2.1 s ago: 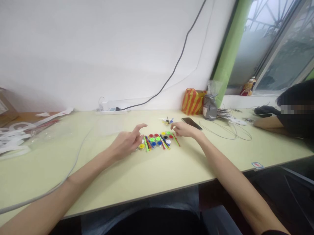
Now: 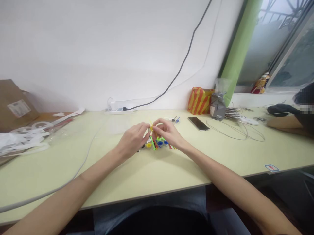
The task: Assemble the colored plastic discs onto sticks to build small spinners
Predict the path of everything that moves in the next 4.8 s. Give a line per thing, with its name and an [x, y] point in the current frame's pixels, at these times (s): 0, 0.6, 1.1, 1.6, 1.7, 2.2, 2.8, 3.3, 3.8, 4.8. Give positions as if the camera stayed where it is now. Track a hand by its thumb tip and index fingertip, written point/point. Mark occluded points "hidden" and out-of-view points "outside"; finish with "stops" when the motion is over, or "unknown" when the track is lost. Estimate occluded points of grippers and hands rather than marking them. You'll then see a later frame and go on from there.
yellow plastic disc: [152, 129] [154, 123] [164, 130] [180, 137] [180, 137] [180, 140] stops
yellow plastic stick: [152, 125] [155, 123] [159, 129] [183, 127] [185, 127] [183, 130] [182, 135] [182, 138] stops
black disc-and-stick spinner: [173, 120] [173, 120] [173, 120] [173, 120] [173, 120] [173, 120] [173, 120] [173, 120] [166, 120] [173, 124]
left hand: [150, 132]/[150, 130] [150, 131]/[151, 134] [154, 131]/[154, 132] [142, 123]/[146, 122] [142, 123]/[145, 122] [143, 123]/[148, 122] [143, 123]/[148, 122] [143, 123]/[147, 122] [144, 124]/[147, 123] [154, 137]/[154, 138]
right hand: [153, 127]/[154, 129] [153, 129]/[155, 129] [151, 134]/[152, 135] [179, 137]/[179, 136] [180, 138]/[179, 137] [180, 141]/[179, 139] [181, 132]/[180, 130] [181, 124]/[177, 123] [168, 120]/[168, 122] [169, 125]/[174, 129]

